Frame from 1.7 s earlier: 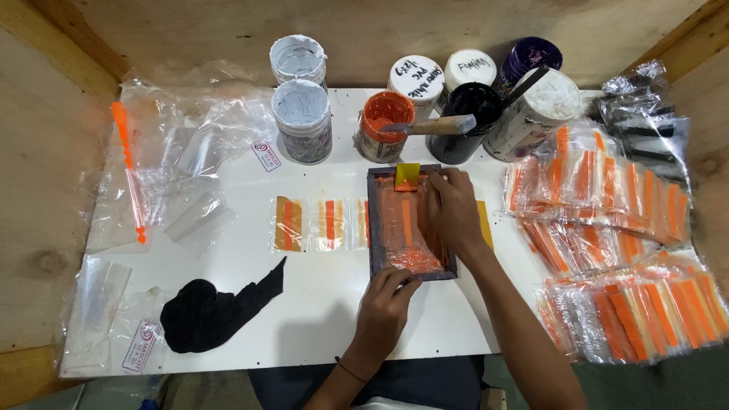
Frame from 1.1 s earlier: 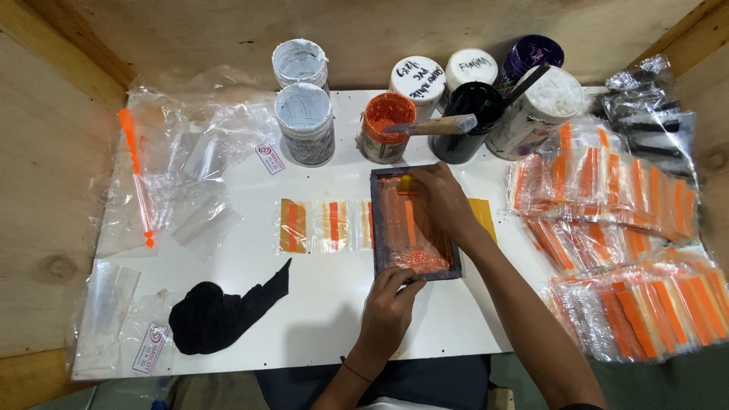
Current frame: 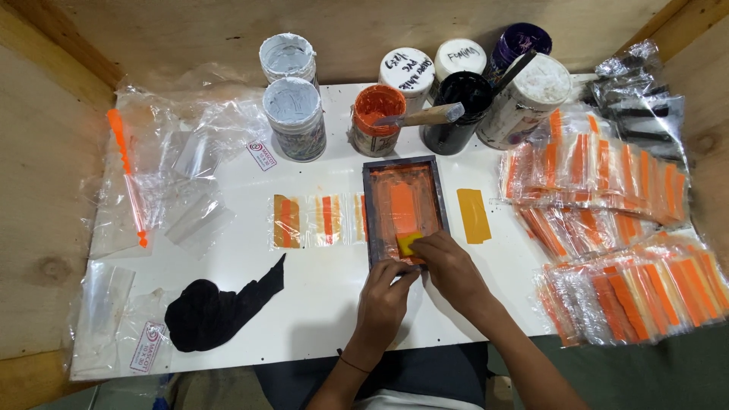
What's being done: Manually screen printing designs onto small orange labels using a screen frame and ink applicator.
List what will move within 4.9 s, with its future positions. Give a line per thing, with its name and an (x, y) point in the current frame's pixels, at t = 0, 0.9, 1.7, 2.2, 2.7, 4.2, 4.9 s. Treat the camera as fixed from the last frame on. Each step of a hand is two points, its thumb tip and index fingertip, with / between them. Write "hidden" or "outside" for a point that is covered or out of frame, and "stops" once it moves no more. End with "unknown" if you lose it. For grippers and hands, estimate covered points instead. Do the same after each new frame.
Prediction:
small yellow squeegee: (409, 243) (399, 203) (407, 201) (401, 208) (401, 182) (409, 192) (402, 203)
right hand: (419, 261)/(411, 244) (411, 213)/(401, 198) (415, 208)/(408, 200) (406, 225)/(402, 204) (411, 193)/(403, 177) (413, 197)/(404, 193) (407, 216)/(403, 199)

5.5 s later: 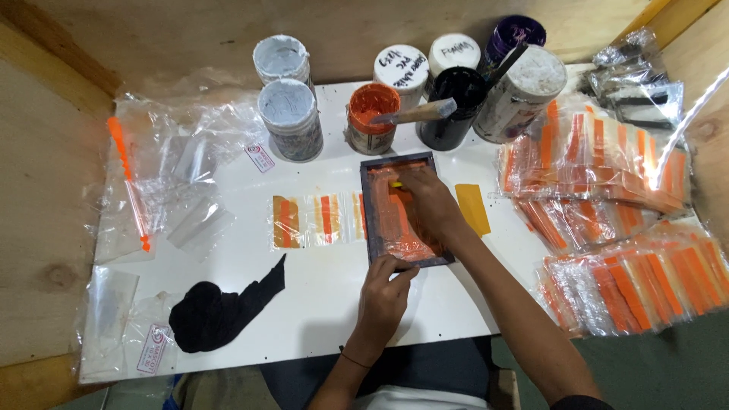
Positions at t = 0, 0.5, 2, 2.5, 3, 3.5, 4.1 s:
small yellow squeegee: (396, 184) (401, 234) (401, 189) (395, 200) (403, 244) (399, 182) (399, 192)
right hand: (405, 192)/(394, 177) (412, 252)/(403, 232) (407, 197)/(402, 183) (406, 209)/(397, 200) (416, 254)/(405, 243) (406, 189)/(400, 179) (399, 203)/(398, 189)

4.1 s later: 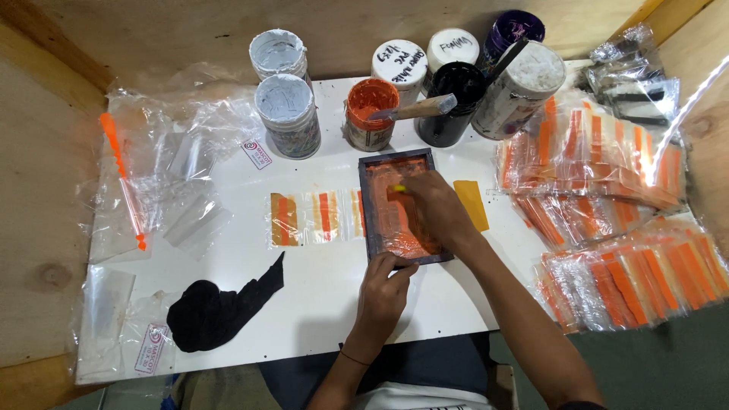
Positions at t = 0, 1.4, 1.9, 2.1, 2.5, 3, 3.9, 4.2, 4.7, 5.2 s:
small yellow squeegee: (398, 189) (395, 182) (399, 190) (400, 178) (396, 186) (400, 236) (395, 185) (400, 211) (397, 176) (399, 230)
right hand: (398, 199)/(397, 186) (402, 189)/(394, 176) (408, 200)/(401, 185) (409, 181)/(400, 169) (401, 195)/(396, 186) (411, 244)/(400, 237) (398, 193)/(395, 187) (408, 226)/(401, 211) (396, 180)/(390, 169) (411, 250)/(401, 229)

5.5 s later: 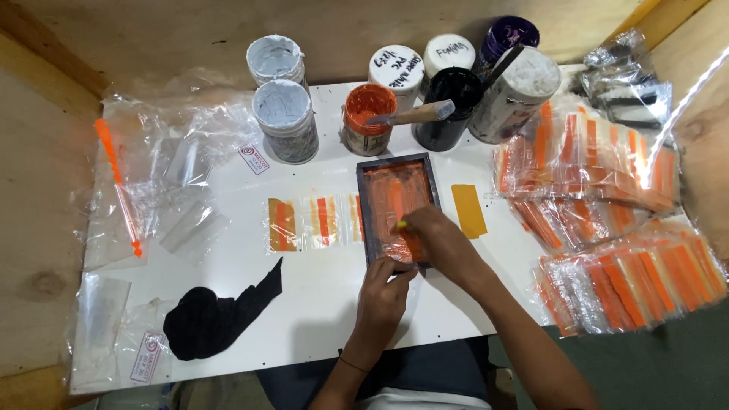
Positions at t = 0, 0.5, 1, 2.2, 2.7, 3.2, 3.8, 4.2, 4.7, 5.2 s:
small yellow squeegee: (400, 225) (396, 205) (393, 186) (402, 199) (396, 211) (392, 187) (403, 246) (397, 189) (396, 216) (402, 233)
right hand: (407, 242)/(402, 227) (406, 218)/(397, 207) (410, 192)/(396, 177) (408, 212)/(400, 198) (404, 227)/(397, 210) (399, 195)/(392, 181) (413, 254)/(401, 242) (401, 198)/(397, 184) (402, 233)/(398, 216) (405, 243)/(399, 235)

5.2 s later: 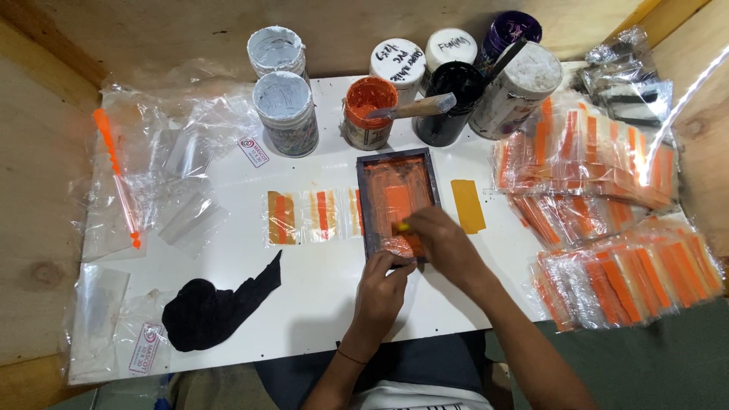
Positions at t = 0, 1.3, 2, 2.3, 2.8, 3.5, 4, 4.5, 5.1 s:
small yellow squeegee: (402, 227) (383, 180) (392, 232) (401, 194) (388, 189) (404, 170) (397, 210) (406, 201) (401, 217)
right hand: (405, 237)/(398, 228) (394, 188)/(383, 176) (401, 234)/(391, 232) (410, 204)/(399, 196) (394, 196)/(386, 190) (416, 176)/(402, 169) (403, 218)/(397, 212) (416, 207)/(409, 195) (410, 228)/(404, 220)

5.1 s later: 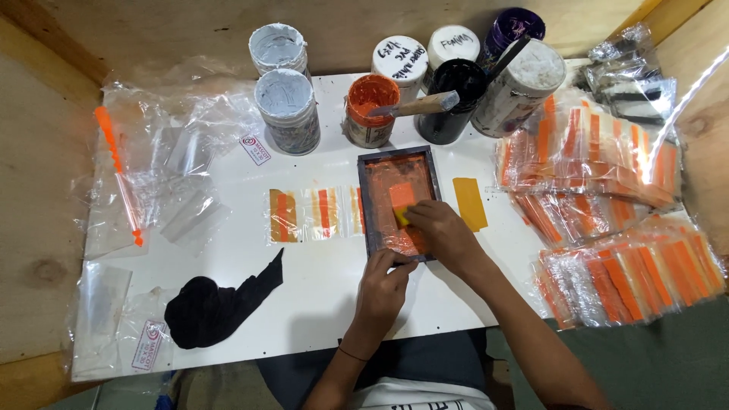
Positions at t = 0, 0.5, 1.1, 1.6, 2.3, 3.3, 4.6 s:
small yellow squeegee: (402, 215) (398, 191) (413, 208) (395, 187) (406, 229) (396, 203) (397, 166)
right hand: (411, 227)/(405, 218) (400, 202)/(396, 193) (419, 216)/(413, 206) (394, 192)/(392, 185) (416, 243)/(405, 230) (400, 212)/(396, 208) (425, 165)/(425, 150)

